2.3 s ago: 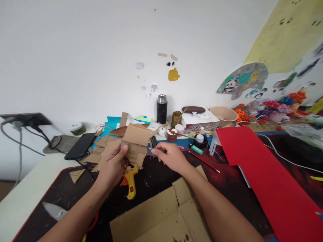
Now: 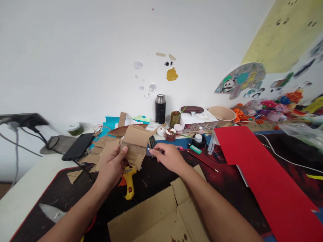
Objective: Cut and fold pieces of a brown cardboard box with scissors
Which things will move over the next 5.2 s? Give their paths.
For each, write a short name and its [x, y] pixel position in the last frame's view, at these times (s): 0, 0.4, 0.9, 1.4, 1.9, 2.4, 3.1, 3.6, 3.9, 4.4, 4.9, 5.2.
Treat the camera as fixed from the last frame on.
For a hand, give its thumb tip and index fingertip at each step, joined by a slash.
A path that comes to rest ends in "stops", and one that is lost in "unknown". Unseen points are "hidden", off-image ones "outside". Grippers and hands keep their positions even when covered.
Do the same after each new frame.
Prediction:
small brown cardboard piece: [135, 145] [135, 145] [135, 146] [135, 145] [135, 145] [135, 146] [112, 132] [117, 137] [136, 146] [143, 156] [144, 147] [148, 155]
metal ruler: [138, 151] [138, 150] [138, 150] [138, 151] [139, 150] [139, 151] [143, 162] [149, 183] stops
left hand: [132, 146]/[134, 145] [131, 146]/[134, 144] [132, 146]/[134, 143] [132, 146]/[134, 144] [132, 146]/[134, 144] [132, 146]/[135, 143] [104, 134]/[108, 134] [108, 136]/[112, 136] [125, 142]/[127, 147] [137, 153]/[134, 159] [135, 150]/[132, 157] [141, 154]/[137, 157]
right hand: [150, 150]/[153, 156] [150, 150]/[152, 156] [150, 151]/[152, 157] [150, 151]/[152, 157] [150, 151]/[152, 157] [150, 151]/[153, 158] [151, 160]/[153, 164] [151, 162]/[153, 164] [153, 143]/[153, 146] [157, 139]/[156, 147] [160, 136]/[158, 142] [161, 136]/[159, 142]

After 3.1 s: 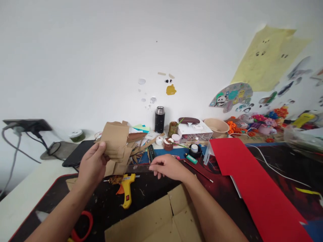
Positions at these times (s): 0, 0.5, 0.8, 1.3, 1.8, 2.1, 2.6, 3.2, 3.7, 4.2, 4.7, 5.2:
small brown cardboard piece: [115, 140] [118, 144] [135, 154] [141, 163] [143, 155] [147, 162] [147, 164] [149, 167] [146, 176] [143, 175] [133, 157] [136, 156]
metal ruler: [143, 169] [148, 188] stops
left hand: [108, 141]/[110, 142] [112, 144]/[114, 144] [126, 150]/[127, 155] [137, 160]/[133, 167] [135, 157]/[131, 164] [140, 161]/[136, 164] [140, 162]/[138, 165] [141, 165]/[140, 169] [142, 180]/[144, 150] [143, 177]/[142, 153] [132, 152]/[128, 145] [133, 156]/[131, 142]
right hand: [149, 167]/[151, 172] [149, 170]/[151, 172] [152, 152]/[151, 155] [155, 148]/[155, 155] [159, 145]/[156, 151] [159, 145]/[157, 151] [157, 146]/[150, 151] [156, 145]/[139, 158] [150, 150]/[136, 163] [150, 150]/[143, 160] [139, 169]/[145, 146] [138, 167]/[144, 149]

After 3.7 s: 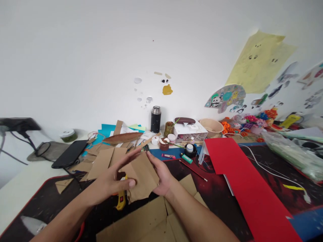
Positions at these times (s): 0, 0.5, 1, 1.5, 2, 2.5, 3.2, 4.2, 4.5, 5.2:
small brown cardboard piece: [141, 177] [138, 176] [128, 158] [132, 156] [127, 162] [126, 146] [125, 133] stops
left hand: [136, 181]/[140, 150] [138, 178]/[137, 153] [127, 152]/[123, 145] [128, 157]/[127, 142] [124, 172]/[129, 148] unknown
right hand: [146, 150]/[131, 163] [145, 150]/[138, 160] [134, 169]/[140, 146] [133, 167]/[139, 149] [129, 177]/[137, 150] [132, 171]/[137, 150] [132, 169]/[132, 159] [133, 169]/[133, 160] stops

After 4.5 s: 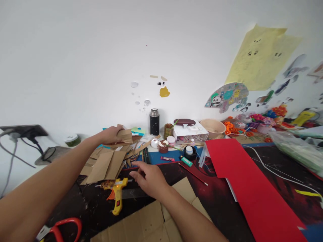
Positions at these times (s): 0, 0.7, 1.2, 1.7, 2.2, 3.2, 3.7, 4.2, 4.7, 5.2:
small brown cardboard piece: [125, 136] [125, 137] [125, 137] [125, 137] [127, 132] [133, 155] [133, 165] [148, 152] [149, 150] [146, 153]
left hand: [123, 141]/[125, 132] [123, 141]/[125, 132] [123, 141]/[125, 132] [123, 141]/[125, 133] [127, 138]/[126, 128] [125, 153]/[133, 148] [128, 160]/[131, 157] [135, 198]/[141, 192] [135, 192]/[145, 183] [120, 208]/[128, 208]
right hand: [130, 173]/[130, 164] [129, 175]/[130, 165] [129, 175]/[129, 165] [129, 176]/[129, 166] [135, 165]/[134, 160] [136, 163]/[140, 173] [138, 162]/[142, 170] [153, 149]/[153, 158] [153, 148]/[154, 157] [150, 150]/[152, 160]

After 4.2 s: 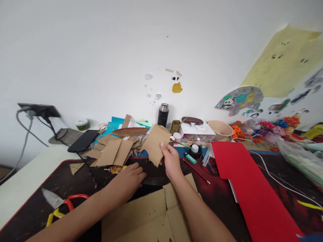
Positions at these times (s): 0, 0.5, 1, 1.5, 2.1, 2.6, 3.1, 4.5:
small brown cardboard piece: [156, 144] [158, 142] [155, 146] [155, 145] [152, 142] [158, 140] [148, 150] [147, 142]
large stained flattened cardboard box: [150, 215] [150, 215] [150, 215] [150, 215] [147, 211] [146, 206] stops
left hand: [139, 185]/[145, 181] [141, 179]/[150, 173] [125, 192]/[132, 194] [134, 193]/[140, 190] [136, 195]/[135, 197] [143, 166]/[146, 160] [147, 149]/[149, 148] [145, 142]/[147, 140]
right hand: [162, 142]/[160, 151] [163, 141]/[161, 150] [159, 143]/[159, 153] [159, 143]/[159, 153] [157, 141]/[157, 152] [165, 138]/[162, 146] [153, 149]/[152, 158] [170, 139]/[165, 147]

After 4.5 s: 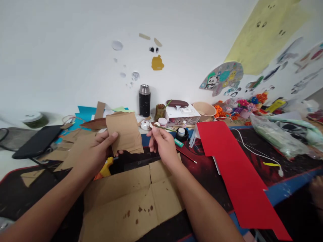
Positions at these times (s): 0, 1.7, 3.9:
small brown cardboard piece: [125, 132] [116, 135] [124, 133]
left hand: [122, 133]/[125, 130] [108, 128]/[109, 133] [120, 153]/[122, 145]
right hand: [153, 126]/[148, 136] [133, 143]/[136, 152] [181, 186]/[186, 175]

